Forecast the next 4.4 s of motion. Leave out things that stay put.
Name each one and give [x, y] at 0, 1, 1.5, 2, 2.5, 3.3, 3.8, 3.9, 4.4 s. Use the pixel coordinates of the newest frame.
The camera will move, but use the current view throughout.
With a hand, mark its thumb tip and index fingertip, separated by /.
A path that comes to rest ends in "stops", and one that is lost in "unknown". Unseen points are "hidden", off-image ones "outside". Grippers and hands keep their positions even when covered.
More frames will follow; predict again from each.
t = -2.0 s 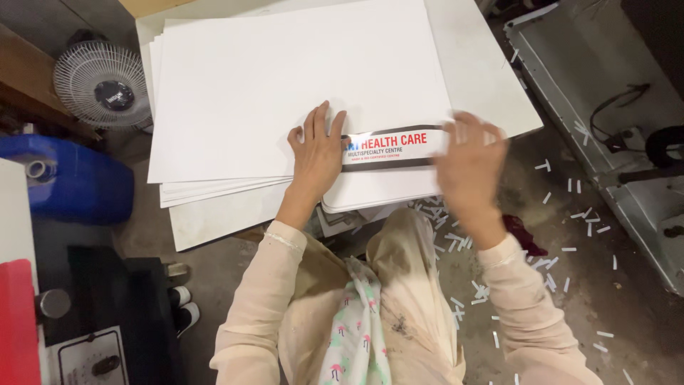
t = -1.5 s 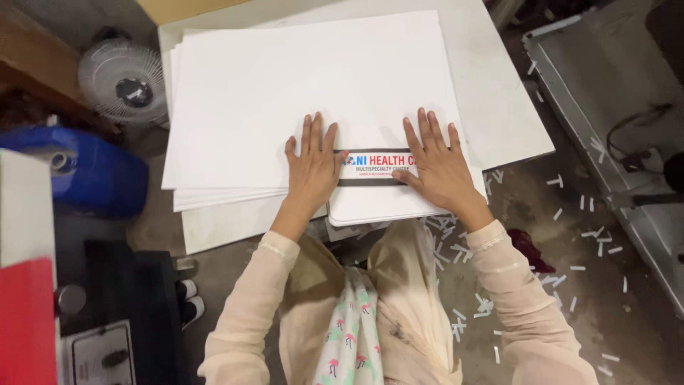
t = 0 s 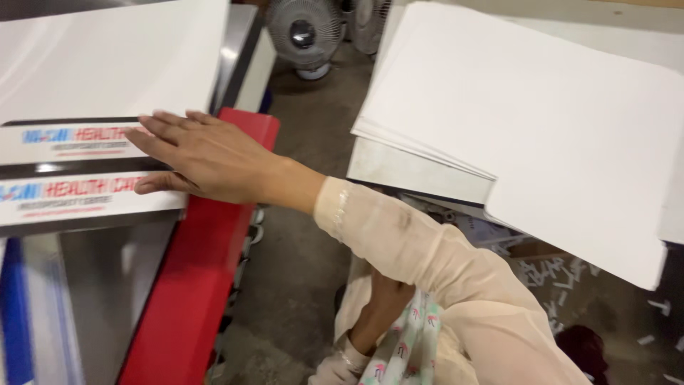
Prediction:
white printed card folder: [534, 128] [495, 111] [473, 113] [473, 111] [644, 173] [640, 154] [649, 163] [654, 166] [658, 166]
left hand: [412, 267]/[409, 245] [504, 194]/[500, 170] [513, 190]/[525, 156] [459, 191]/[475, 146] [473, 169]/[494, 161] [475, 190]/[493, 150] [496, 200]/[504, 192] [497, 199]/[505, 192] [489, 210]/[502, 206]
right hand: [155, 189]/[146, 131] [581, 219]/[577, 216] [544, 191]/[558, 162] [594, 259]/[604, 249] [497, 254]/[489, 239] [481, 196]/[492, 188] [521, 205]/[526, 197] [521, 204]/[524, 196] [510, 206]/[510, 204]

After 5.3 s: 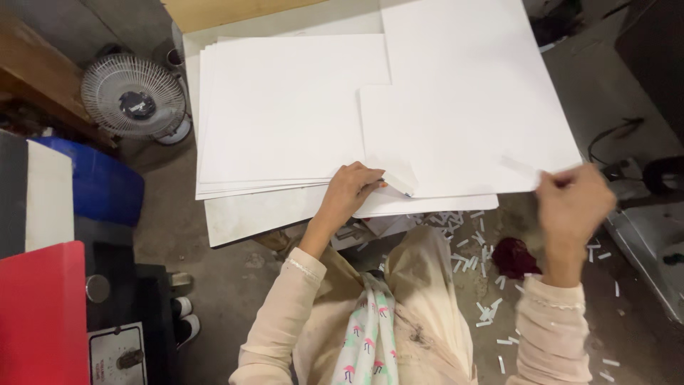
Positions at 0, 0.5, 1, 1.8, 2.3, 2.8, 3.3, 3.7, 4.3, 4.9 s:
white printed card folder: [465, 102] [435, 107] [420, 116] [321, 114] [326, 115] [339, 75] outside outside outside outside
small white tape backing strip: [520, 168] [392, 137] stops
left hand: [382, 185]/[383, 176] [403, 212]/[404, 207] [387, 183]/[390, 177] [345, 166]/[336, 136] [343, 154]/[330, 128] [280, 262]/[272, 239] outside outside [46, 270]/[12, 263] outside
right hand: [537, 177]/[550, 173] [431, 217]/[429, 210] [501, 229]/[502, 222] [352, 205]/[362, 142] [405, 215]/[406, 169] [384, 128]/[394, 127] outside [60, 306]/[26, 301] outside [67, 333]/[35, 277]

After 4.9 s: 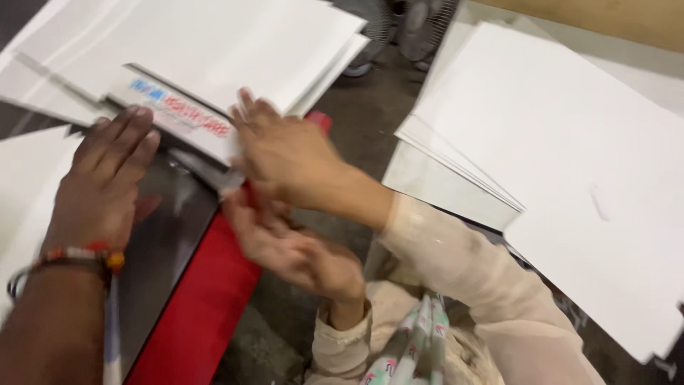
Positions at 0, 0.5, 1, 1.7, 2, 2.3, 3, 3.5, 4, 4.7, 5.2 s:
white printed card folder: [219, 59] [266, 63] hidden hidden hidden hidden hidden hidden hidden hidden hidden
white printed card folder: [561, 160] [561, 160] [578, 162] [579, 158] [561, 148] [551, 148] outside outside outside outside outside
left hand: [232, 196]/[166, 170] [475, 298]/[501, 221] [484, 246]/[493, 230] [506, 226]/[502, 211] [516, 223]/[525, 183] [519, 229]/[542, 195] [521, 174]/[556, 171] [491, 229]/[508, 220] [490, 239]/[523, 189] [511, 242]/[524, 236] [495, 243]/[514, 246]
right hand: [251, 167]/[258, 117] [524, 298]/[539, 251] [527, 307]/[544, 255] [622, 282]/[617, 275] [597, 257]/[603, 246] [568, 262]/[586, 232] outside [508, 249]/[509, 241] [509, 245]/[525, 237] [541, 242]/[545, 236] [525, 247]/[524, 249]

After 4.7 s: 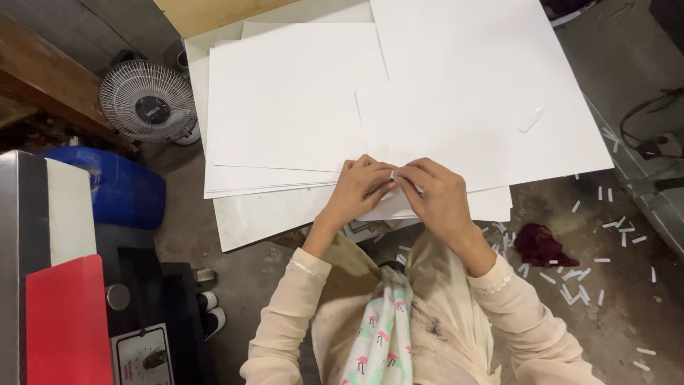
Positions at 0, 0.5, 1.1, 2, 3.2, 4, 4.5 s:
white printed card folder: [476, 91] [479, 98] [478, 100] [454, 104] [327, 92] stops
left hand: [392, 189]/[397, 178] [383, 200]/[395, 191] [383, 196]/[391, 184] [393, 188]/[399, 176] [351, 147]/[324, 130] [349, 153]/[348, 123] [347, 155]/[339, 123]
right hand: [401, 179]/[399, 172] [400, 187]/[402, 188] [410, 187]/[417, 177] [478, 214]/[474, 210] [462, 148]/[471, 153] [414, 181]/[449, 124] [435, 168]/[443, 135]

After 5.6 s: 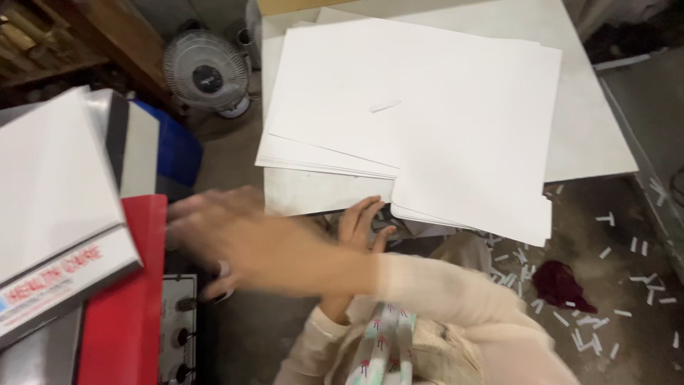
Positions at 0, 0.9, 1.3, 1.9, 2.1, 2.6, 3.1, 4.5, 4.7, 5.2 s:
white printed card folder: [417, 118] [401, 106] [390, 111] [489, 128] [563, 154] [539, 111] [547, 113] [547, 119] [544, 116] [538, 110]
left hand: [390, 227]/[380, 200] [427, 161]/[407, 138] [455, 172]/[451, 140] [404, 150]/[415, 145] [424, 121]/[443, 119] [423, 190]/[426, 179] [426, 199]/[434, 164] [429, 188]/[434, 182] [425, 186]/[433, 179] [439, 184]/[439, 176]
right hand: [226, 285]/[212, 216] [500, 165]/[509, 164] [483, 173]/[491, 138] [542, 272]/[540, 262] [460, 287]/[451, 274] [430, 191]/[434, 183] [438, 193]/[442, 184] [442, 181]/[441, 175] [438, 182]/[440, 179] [525, 206]/[549, 189]

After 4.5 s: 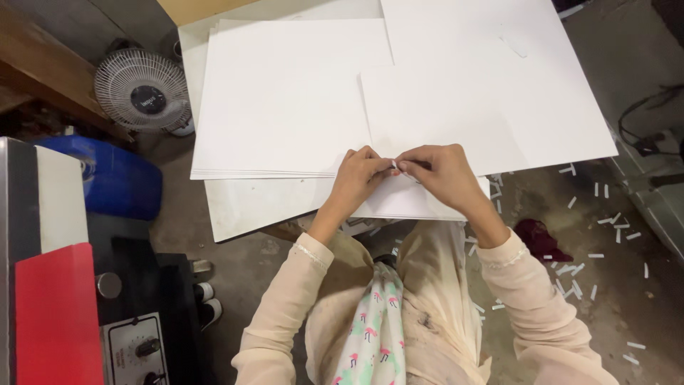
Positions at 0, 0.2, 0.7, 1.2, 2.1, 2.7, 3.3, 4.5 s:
white printed card folder: [486, 86] [483, 83] [476, 77] [444, 88] [440, 98] [332, 99] [314, 104] [307, 106]
left hand: [390, 173]/[394, 166] [387, 172]/[393, 164] [399, 167]/[398, 160] [412, 197]/[402, 198] [431, 205]/[421, 207] [363, 162]/[355, 143] [351, 152]/[349, 130] [350, 155]/[352, 128]
right hand: [400, 164]/[398, 159] [398, 166]/[399, 162] [484, 175]/[502, 153] [532, 186]/[535, 191] [460, 221]/[464, 214] [484, 173]/[490, 169] [460, 147]/[473, 150] [409, 168]/[421, 110]

